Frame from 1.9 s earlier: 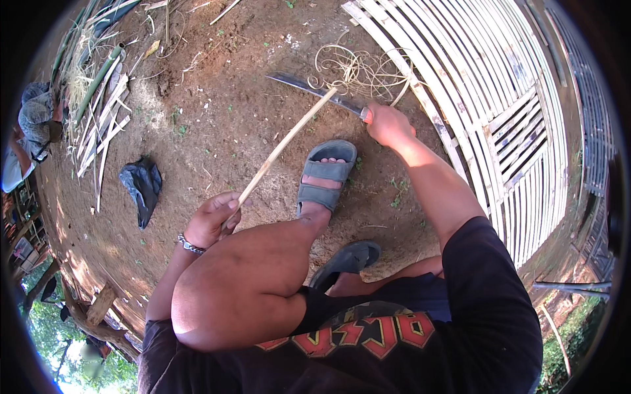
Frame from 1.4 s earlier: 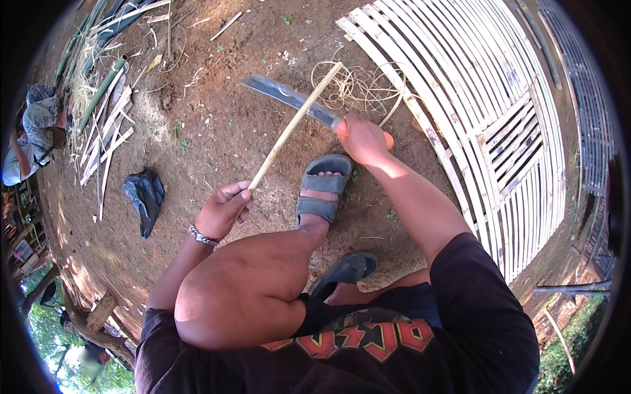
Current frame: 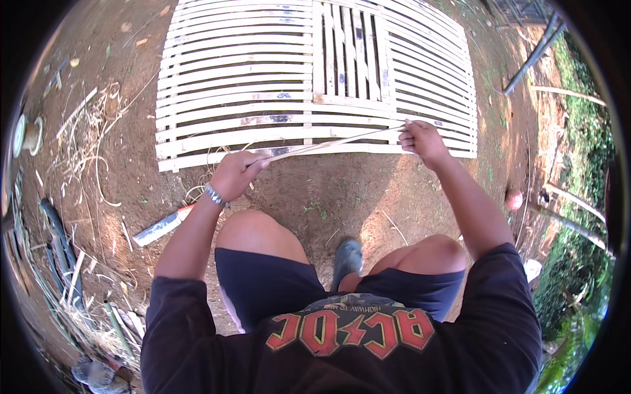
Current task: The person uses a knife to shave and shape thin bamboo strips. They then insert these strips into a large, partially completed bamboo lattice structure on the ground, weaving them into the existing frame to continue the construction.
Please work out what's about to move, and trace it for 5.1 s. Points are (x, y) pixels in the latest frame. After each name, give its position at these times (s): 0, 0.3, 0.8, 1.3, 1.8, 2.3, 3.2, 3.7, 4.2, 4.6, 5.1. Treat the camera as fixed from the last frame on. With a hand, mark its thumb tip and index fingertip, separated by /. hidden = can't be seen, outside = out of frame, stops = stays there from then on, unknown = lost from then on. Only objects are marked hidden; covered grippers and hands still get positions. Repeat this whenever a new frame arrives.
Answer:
thin bamboo strip: (330, 144) (359, 122) (346, 103) (343, 97) stops
left hand: (265, 165)/(264, 163) (305, 122)/(293, 130) (297, 100)/(290, 100) (293, 96)/(285, 96) (294, 96)/(287, 97) (293, 97)/(285, 99) (292, 98)/(284, 101) (291, 97)/(280, 99) (285, 97)/(279, 101) (288, 97)/(281, 99) (293, 96)/(288, 96)
right hand: (403, 120)/(399, 129) (421, 122)/(418, 125) (390, 105)/(390, 108) (388, 102)/(388, 104) (388, 102)/(388, 106) (387, 102)/(388, 107) (385, 102)/(389, 111) (385, 102)/(389, 109) (386, 101)/(389, 108) stops

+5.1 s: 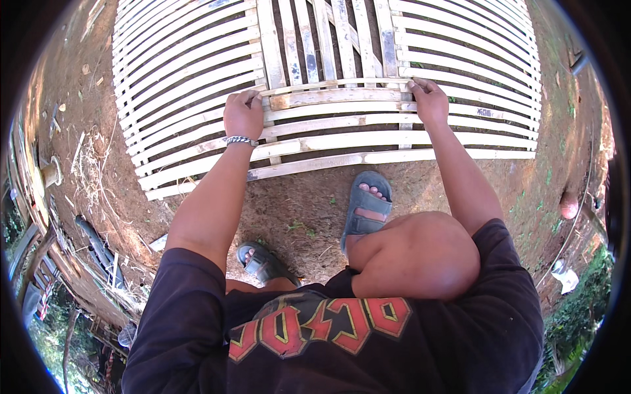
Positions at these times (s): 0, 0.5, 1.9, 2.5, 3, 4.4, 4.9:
left hand: (259, 97)/(255, 96) (261, 96)/(255, 98) (259, 96)/(252, 97) (317, 128)/(290, 84) (319, 138)/(294, 87) (405, 371)/(439, 334) outside
right hand: (409, 83)/(414, 81) (409, 80)/(412, 84) (407, 79)/(410, 83) (393, 93)/(396, 77) (384, 103)/(390, 80) (399, 199)/(422, 187) (398, 198)/(423, 188)

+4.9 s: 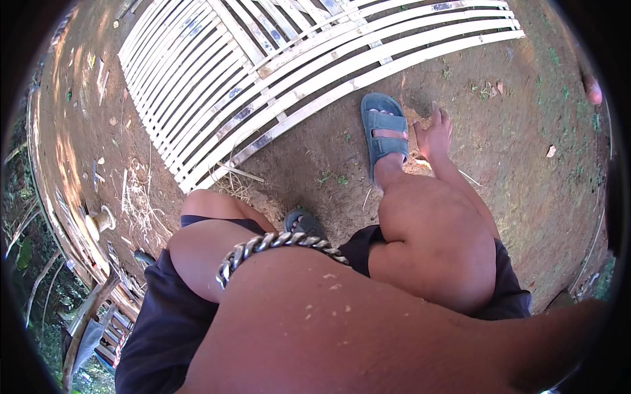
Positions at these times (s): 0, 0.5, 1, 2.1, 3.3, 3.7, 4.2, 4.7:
left hand: outside/(539, 361) (497, 388)/(562, 284) (340, 67)/(309, 37) unknown
right hand: (419, 121)/(438, 103) (390, 80)/(402, 78) (384, 71)/(385, 73) (392, 70)/(395, 73) (403, 70)/(399, 78) (404, 72)/(405, 80) (400, 71)/(400, 79) (387, 88)/(395, 93)

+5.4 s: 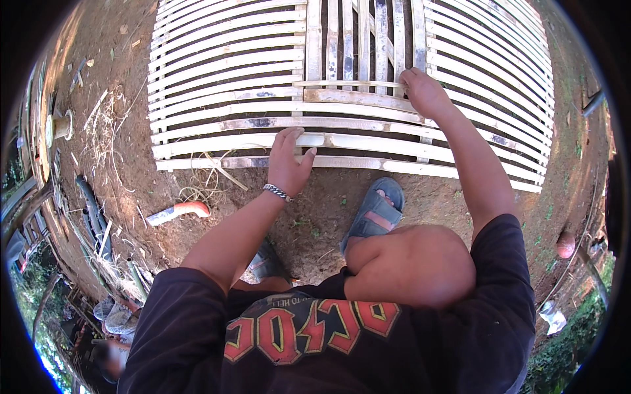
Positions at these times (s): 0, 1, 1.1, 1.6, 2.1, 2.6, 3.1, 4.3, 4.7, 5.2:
thin bamboo strip: (359, 83) (312, 113) (319, 110) (357, 83) (359, 86) (358, 86) (355, 88) (366, 90) stops
left hand: (312, 151)/(300, 131) (348, 121)/(346, 117) (343, 112)/(336, 108) (283, 84)/(281, 78) (289, 90)/(294, 87) (287, 90)/(292, 88) (283, 95)/(293, 89) (292, 109)/(294, 86) unknown
right hand: (412, 89)/(406, 84) (372, 148)/(369, 134) (387, 132)/(382, 122) (429, 97)/(423, 88) (420, 98)/(414, 90) (414, 97)/(408, 89) (357, 92)/(347, 85) (431, 101)/(438, 101) (431, 97)/(440, 104) (432, 95)/(437, 101)

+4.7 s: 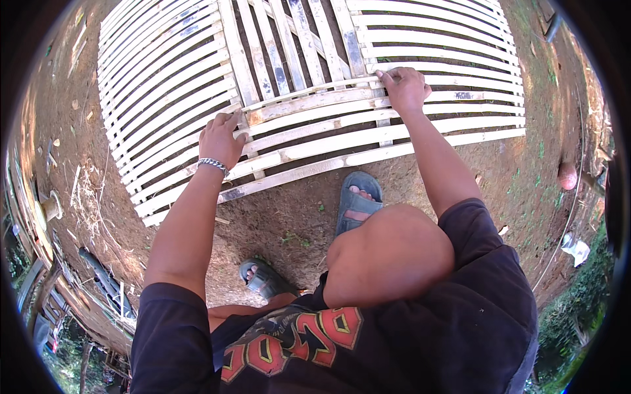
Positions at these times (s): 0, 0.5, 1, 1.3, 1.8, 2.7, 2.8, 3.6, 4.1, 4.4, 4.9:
right hand: (378, 75)/(390, 78) (378, 73)/(386, 76) (378, 71)/(387, 77) (377, 71)/(387, 78) (376, 71)/(387, 80) (377, 72)/(389, 78) (378, 72)/(394, 74) (378, 70)/(403, 50) (382, 67)/(407, 53) (378, 81)/(392, 60) (356, 86)/(347, 73)

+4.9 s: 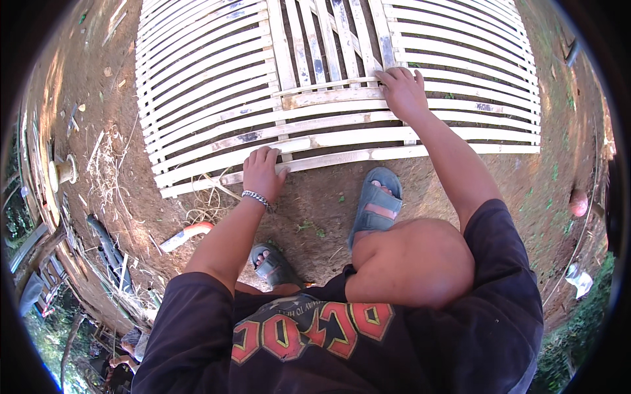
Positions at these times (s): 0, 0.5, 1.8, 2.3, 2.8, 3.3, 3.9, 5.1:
thin bamboo strip: (340, 83) (347, 93) (357, 67) (348, 82) (439, 43) (506, 56) (499, 77) (355, 92)
left hand: (285, 170)/(277, 152) (284, 181)/(281, 161) (274, 176)/(272, 161) (275, 180)/(273, 164) stops
right hand: (387, 87)/(380, 74) (407, 102)/(401, 94) (407, 111)/(408, 98) (403, 110)/(399, 100) (429, 29)/(415, 37) (508, 28)/(495, 16) (534, 51)/(534, 38) (336, 100)/(330, 93)

